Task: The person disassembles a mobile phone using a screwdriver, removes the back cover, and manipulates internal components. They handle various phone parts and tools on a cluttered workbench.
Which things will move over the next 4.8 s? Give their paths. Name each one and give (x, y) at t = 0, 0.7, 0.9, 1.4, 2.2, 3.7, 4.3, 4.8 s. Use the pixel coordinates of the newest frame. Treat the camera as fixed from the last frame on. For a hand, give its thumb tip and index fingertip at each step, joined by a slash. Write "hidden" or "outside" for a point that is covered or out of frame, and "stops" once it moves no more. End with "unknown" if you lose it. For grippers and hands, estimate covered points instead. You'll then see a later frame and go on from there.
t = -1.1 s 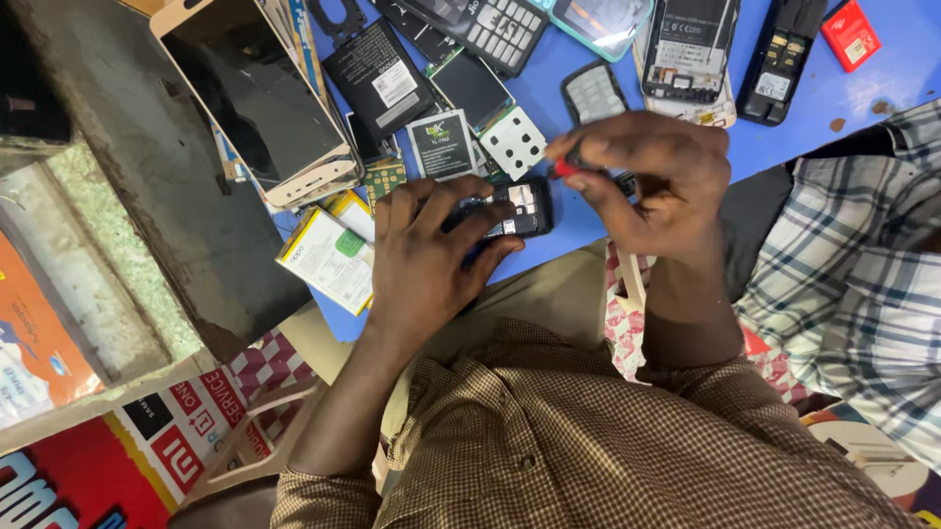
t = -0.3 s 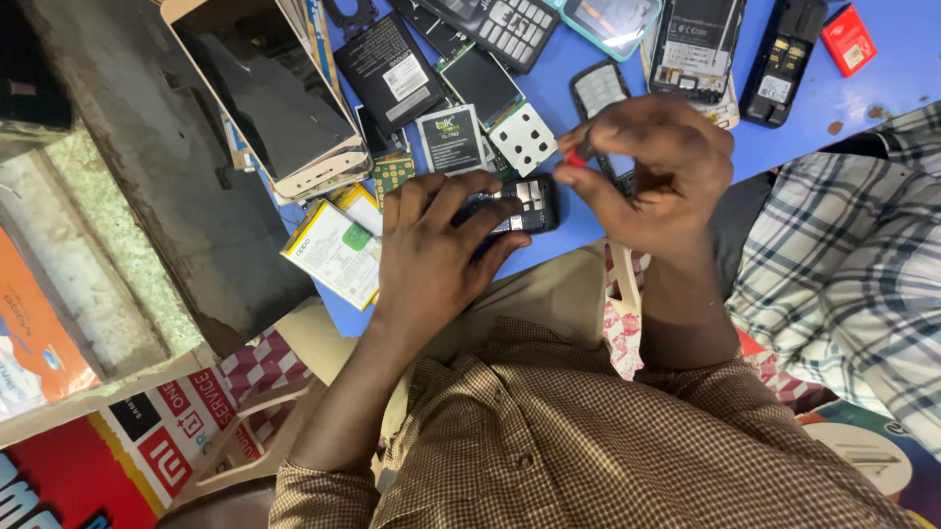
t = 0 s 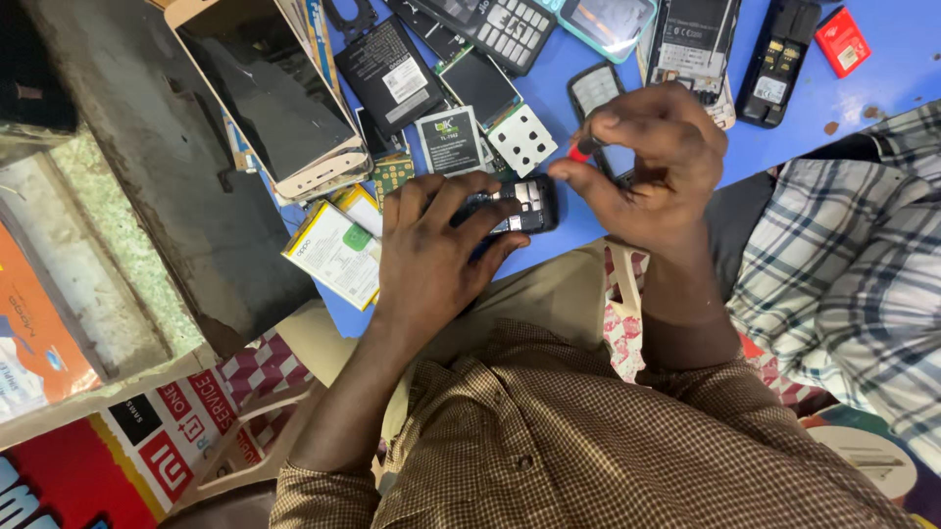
right hand: (552, 176)/(590, 132) (559, 178)/(601, 117) (563, 167)/(576, 132) (576, 178)/(584, 145) (571, 176)/(605, 126) (555, 184)/(602, 122) (563, 182)/(589, 128) (555, 179)/(592, 115)

